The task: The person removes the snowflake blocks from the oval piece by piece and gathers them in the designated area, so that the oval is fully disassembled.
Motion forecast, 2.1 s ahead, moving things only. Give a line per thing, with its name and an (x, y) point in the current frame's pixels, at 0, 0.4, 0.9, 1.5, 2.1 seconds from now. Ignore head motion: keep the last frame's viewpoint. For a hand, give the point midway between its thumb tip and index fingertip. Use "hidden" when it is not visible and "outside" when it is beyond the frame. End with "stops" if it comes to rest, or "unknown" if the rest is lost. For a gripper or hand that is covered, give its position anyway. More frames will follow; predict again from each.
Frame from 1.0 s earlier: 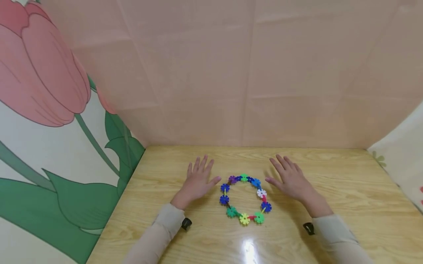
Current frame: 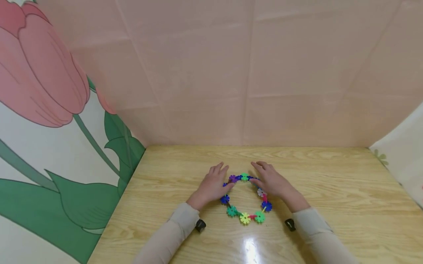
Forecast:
right hand: (259, 171) (255, 174) (255, 179) (254, 178) (254, 182)

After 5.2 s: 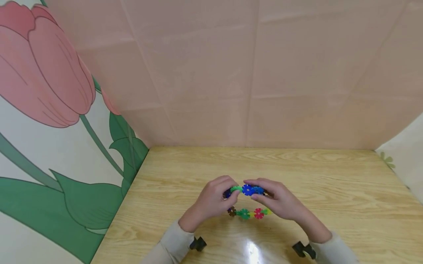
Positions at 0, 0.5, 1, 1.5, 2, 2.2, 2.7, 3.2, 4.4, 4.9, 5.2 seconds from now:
dark blue snowflake block: (248, 190) (247, 186) (248, 183) (249, 184) (246, 186) (245, 187) (245, 187) (244, 185) (223, 177) (200, 179) (193, 181)
light blue snowflake block: (258, 190) (257, 188) (258, 183) (258, 184) (256, 184) (256, 185) (255, 185) (255, 185) (255, 182) stops
left hand: (247, 193) (247, 193) (248, 192) (249, 193) (252, 192) (254, 190) (258, 188) (257, 187) (235, 178) (211, 180) (203, 180)
right hand: (256, 190) (260, 188) (260, 185) (260, 185) (259, 187) (260, 189) (261, 191) (260, 190) (263, 189) stops

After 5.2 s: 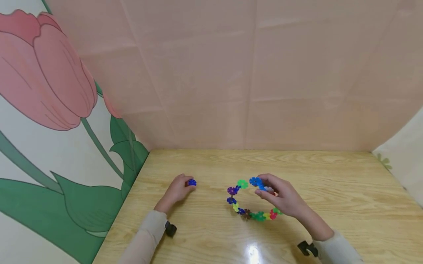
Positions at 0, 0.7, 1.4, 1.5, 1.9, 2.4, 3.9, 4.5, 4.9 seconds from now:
light blue snowflake block: (255, 181) (253, 182) (249, 182) (248, 183) (245, 185) (245, 186) (235, 175) (212, 173) (195, 174)
left hand: (202, 182) (198, 181) (237, 176) (243, 179) (255, 187) (256, 189) (246, 176) (221, 174) (203, 174)

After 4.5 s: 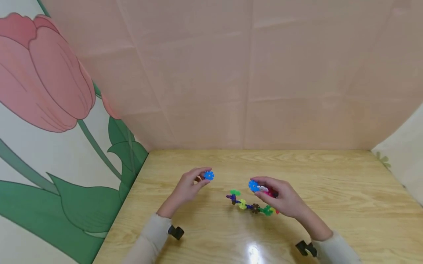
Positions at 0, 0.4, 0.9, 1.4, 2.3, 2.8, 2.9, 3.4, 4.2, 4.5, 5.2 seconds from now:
light blue snowflake block: (208, 175) (192, 176) (180, 178) stops
light blue snowflake block: (254, 186) (252, 186) (252, 183) (251, 182) (246, 186) (244, 188) (243, 189) (242, 191) (239, 189) (230, 186) (195, 183)
white snowflake block: (263, 188) (261, 188) (262, 185) (261, 183) (257, 187) (255, 189) (255, 189) (254, 191) (255, 191) (255, 190) (253, 186)
pink snowflake block: (269, 193) (269, 191) hidden hidden (264, 190) (263, 192) (262, 192) (261, 194) (263, 194) (263, 192) (260, 191)
left hand: (218, 175) (201, 175) (189, 178) (187, 180) (204, 170) (238, 182) (243, 185) (255, 191) (253, 191) (243, 187) (207, 184)

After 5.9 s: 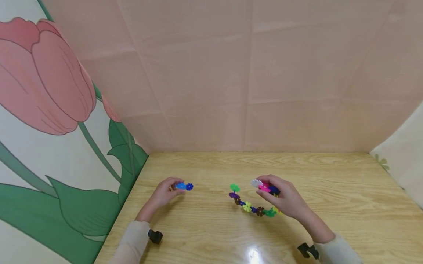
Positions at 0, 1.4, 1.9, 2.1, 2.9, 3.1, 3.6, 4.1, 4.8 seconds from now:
ring of multicolored snowflake blocks: (257, 209) (256, 211) (252, 207) (252, 209) (250, 212) stops
light blue snowflake block: (181, 186) (174, 192) stops
white snowflake block: (256, 183) (254, 185) (251, 185) (250, 185) (246, 189) (246, 189) (244, 190) (242, 189) (230, 185)
pink snowflake block: (264, 188) (262, 189) (259, 189) (259, 188) (256, 192) stops
left hand: (192, 186) (185, 189) (213, 182) (223, 183) (249, 189) (253, 190) (256, 192) (254, 192) (241, 185)
right hand: (266, 188) (263, 191) (261, 190) (261, 190) (261, 194) stops

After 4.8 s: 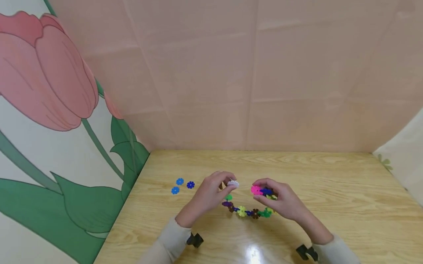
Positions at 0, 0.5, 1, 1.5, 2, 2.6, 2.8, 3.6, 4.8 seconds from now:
white snowflake block: (233, 183) (201, 182) (173, 181) (167, 184) stops
pink snowflake block: (256, 190) (259, 189) (260, 187) (259, 188) (256, 191) (251, 192) (250, 193) (248, 194) (245, 192)
left hand: (244, 184) (210, 182) (180, 180) (174, 183) (173, 182) (199, 176) (211, 178) (258, 194) (259, 195)

